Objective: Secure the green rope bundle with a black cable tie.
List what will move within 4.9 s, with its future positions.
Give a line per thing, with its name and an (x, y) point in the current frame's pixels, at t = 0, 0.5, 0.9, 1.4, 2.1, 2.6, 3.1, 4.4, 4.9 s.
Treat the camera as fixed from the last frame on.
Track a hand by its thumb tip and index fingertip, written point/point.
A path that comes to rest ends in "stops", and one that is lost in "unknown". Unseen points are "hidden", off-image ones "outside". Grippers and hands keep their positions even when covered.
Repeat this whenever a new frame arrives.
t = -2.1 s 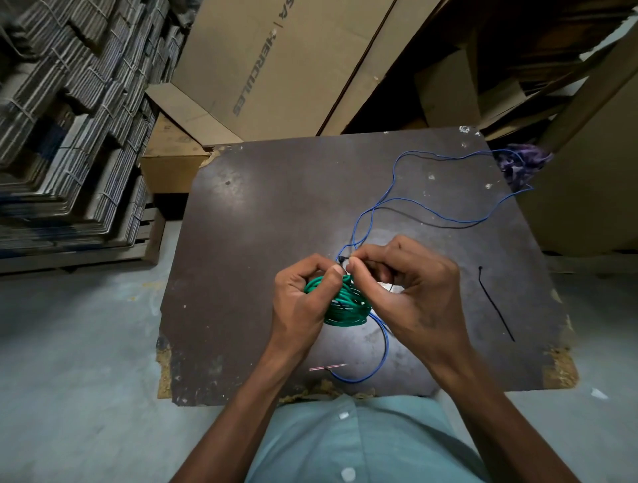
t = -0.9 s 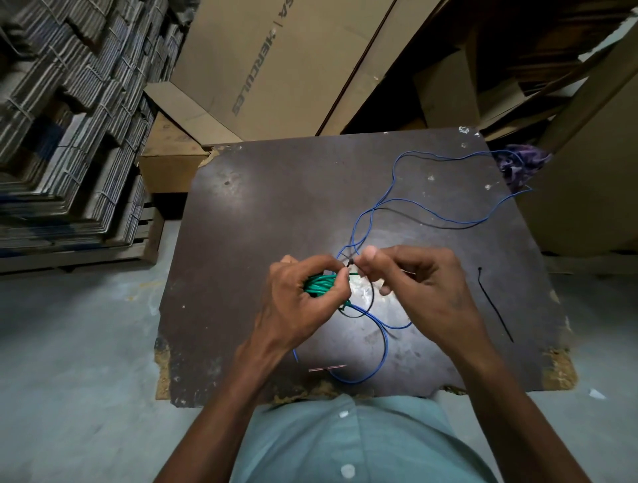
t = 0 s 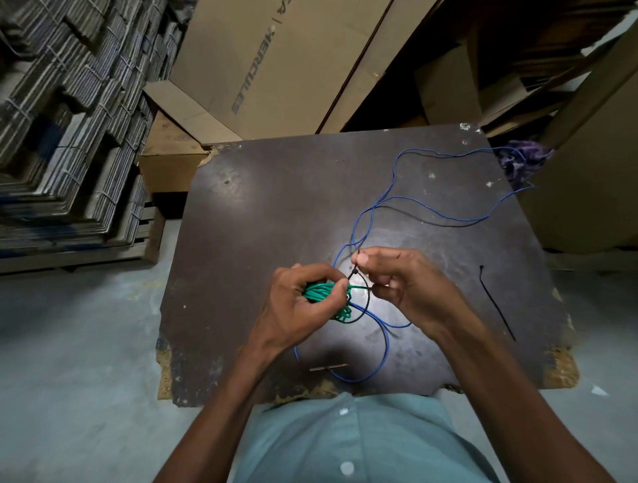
green rope coil: (327, 298) (332, 309) (325, 304) (328, 309) (317, 305) (322, 312) (334, 315) (299, 320) (236, 324)
black cable tie: (357, 278) (363, 274) (361, 259) (367, 248) (362, 257) (350, 275) (358, 245) (291, 270) (230, 279)
left hand: (346, 279)/(344, 286) (351, 289)/(348, 300) (337, 278)/(338, 291) (327, 271)/(326, 295) (312, 261)/(313, 291) (315, 272)/(312, 293) (333, 279)/(343, 285) (284, 289)/(292, 298) (210, 323)/(214, 313)
right hand: (352, 266)/(348, 264) (363, 244)/(356, 248) (359, 268)/(353, 250) (368, 248)/(364, 235) (343, 274)/(341, 259) (328, 301)/(322, 284) (345, 262)/(347, 253) (299, 315)/(301, 286) (242, 327)/(246, 320)

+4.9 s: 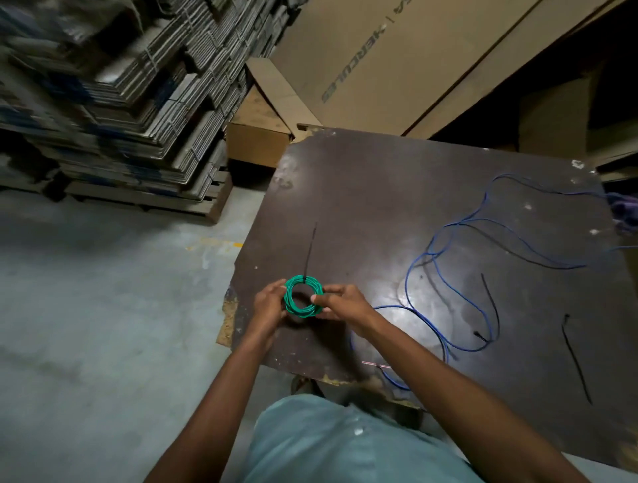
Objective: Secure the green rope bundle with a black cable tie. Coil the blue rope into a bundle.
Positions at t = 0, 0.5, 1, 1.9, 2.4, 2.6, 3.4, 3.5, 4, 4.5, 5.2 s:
green rope coil: (304, 297) (283, 298) (293, 299) stops
black cable tie: (309, 254) (289, 261) stops
blue rope: (441, 239) (441, 239) (434, 254) (447, 231) (430, 232) (423, 237) (419, 225) (420, 225) (433, 239) (427, 224) (436, 207)
curved black cable tie: (494, 310) (494, 310) (494, 310) (494, 310) (494, 310) (494, 310) (511, 313) (530, 322) hidden hidden (599, 335)
left hand: (284, 289)/(288, 281) (267, 305)/(266, 289) (337, 314)/(346, 305) (384, 292)/(394, 288) (426, 273)/(400, 250) (413, 254)/(412, 262) (429, 217)/(448, 222) (438, 230)/(457, 234) (479, 259)/(496, 267) (447, 247)/(429, 265) (379, 195)/(375, 226)
right hand: (312, 301)/(314, 296) (291, 298)/(299, 297) (395, 314)/(391, 308) (541, 234)/(536, 214) (459, 245)/(440, 227) (470, 248)/(451, 230) (507, 328)/(504, 324) (521, 337)/(521, 332) (556, 327)/(562, 320) (494, 222)/(487, 213) (395, 215)/(395, 206)

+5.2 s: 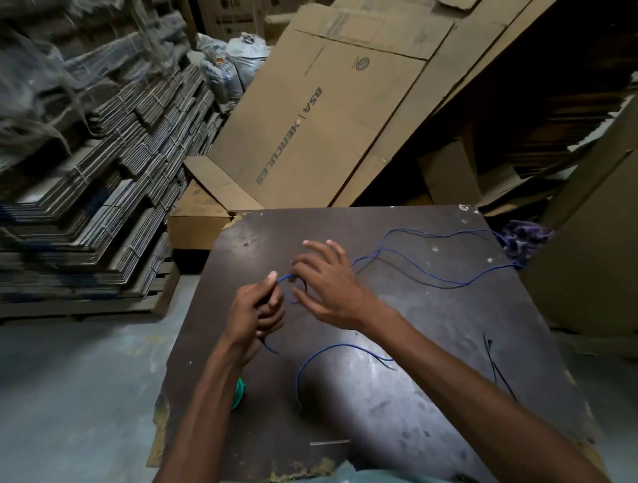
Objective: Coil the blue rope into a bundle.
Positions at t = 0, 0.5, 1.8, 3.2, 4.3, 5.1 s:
blue rope: (359, 265) (351, 289) (361, 267) (336, 275) (287, 307) (295, 280)
left hand: (274, 274)/(274, 303) (237, 266)/(240, 275) (294, 295)/(281, 314) (287, 285)/(285, 304) (227, 254)/(241, 264) (269, 267)/(265, 291)
right hand: (295, 287)/(296, 279) (303, 246)/(307, 255) (298, 291)/(293, 294) (332, 255)/(362, 260) (298, 297)/(286, 297) (296, 251)/(295, 257)

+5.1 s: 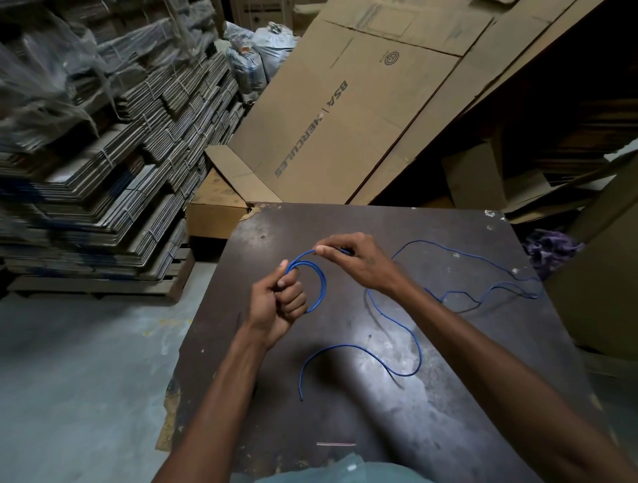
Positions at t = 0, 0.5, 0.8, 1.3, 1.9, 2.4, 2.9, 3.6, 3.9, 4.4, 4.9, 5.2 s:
blue rope: (314, 279) (271, 274) (252, 267) (283, 271) (306, 280) (306, 280) (272, 270) (270, 270) (298, 282) (311, 279) (316, 276) (313, 281)
left hand: (288, 264)/(284, 288) (232, 267)/(236, 275) (221, 258)/(226, 267) (275, 247)/(287, 265) (283, 263)/(280, 286) (282, 261)/(281, 283) (247, 254)/(246, 267) (249, 242)/(260, 255) (294, 258)/(303, 274) (287, 261)/(284, 282) (296, 258)/(306, 279) (289, 254)/(293, 279)
right hand: (317, 250)/(316, 255) (368, 245)/(365, 242) (355, 263)/(343, 260) (299, 249)/(292, 248) (306, 256)/(296, 248) (316, 263)/(310, 263) (369, 235)/(372, 242) (315, 280)/(298, 287) (298, 253)/(292, 252) (324, 230)/(315, 263) (334, 234)/(333, 269) (318, 222)/(322, 250)

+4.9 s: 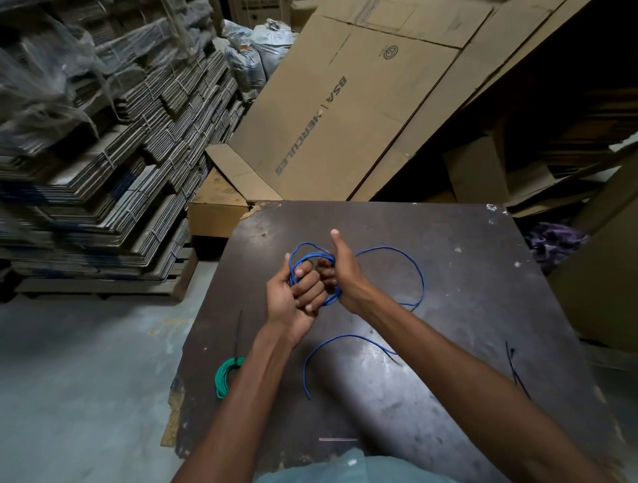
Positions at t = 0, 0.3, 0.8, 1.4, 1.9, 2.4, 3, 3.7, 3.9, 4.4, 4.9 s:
blue rope: (315, 273) (312, 277) (319, 278) (315, 287) (327, 287) (318, 282) (323, 280) (312, 292) (313, 288) (287, 280) (249, 256)
left hand: (295, 255)/(304, 276) (288, 251)/(291, 276) (300, 253)/(302, 276) (293, 266)/(292, 289) (301, 271)/(304, 297) (293, 263)/(296, 288) (298, 257)/(301, 280) (289, 268)/(289, 292) (290, 265)/(290, 289) (262, 261)/(266, 273) (227, 249)/(227, 257)
right hand: (333, 230)/(331, 265) (316, 218)/(321, 246) (315, 236)/(322, 237) (305, 242)/(319, 263) (323, 226)/(325, 254) (318, 283)/(315, 263) (325, 264)/(326, 256) (329, 294)/(330, 295) (331, 292)/(329, 292) (385, 246)/(377, 244) (349, 266)/(335, 261)

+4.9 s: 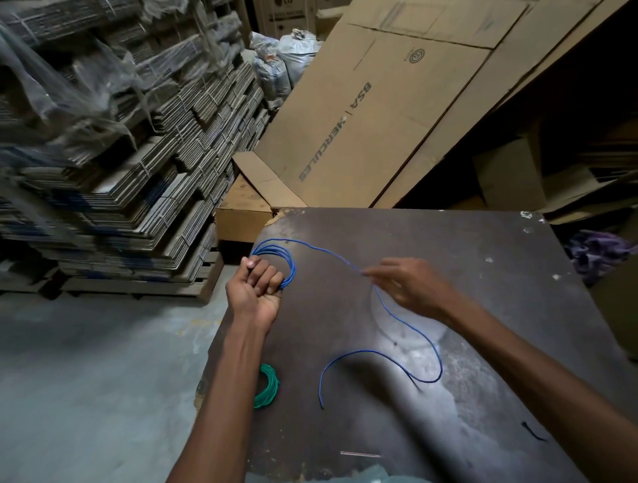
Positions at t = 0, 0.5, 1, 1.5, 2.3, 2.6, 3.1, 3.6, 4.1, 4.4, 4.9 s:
blue rope: (274, 265) (317, 263) (336, 286) (342, 296) (296, 275) (282, 265) (317, 283) (327, 288) (337, 290) (339, 289) (348, 295)
left hand: (253, 258)/(253, 266) (300, 250)/(311, 267) (318, 264)/(319, 282) (323, 274)/(321, 291) (275, 252)/(274, 267) (258, 247)/(265, 255) (307, 253)/(327, 264) (305, 266)/(306, 284) (316, 266)/(318, 287) (318, 260)/(322, 283) (330, 264)/(333, 286)
right hand: (373, 278)/(359, 271) (311, 310)/(323, 315) (337, 252)/(356, 256) (346, 279)/(340, 281) (412, 243)/(407, 240) (375, 278)/(363, 275) (314, 276)/(309, 269) (329, 273)/(332, 263) (350, 282)/(349, 286) (351, 280)/(348, 283) (354, 286)/(358, 293)

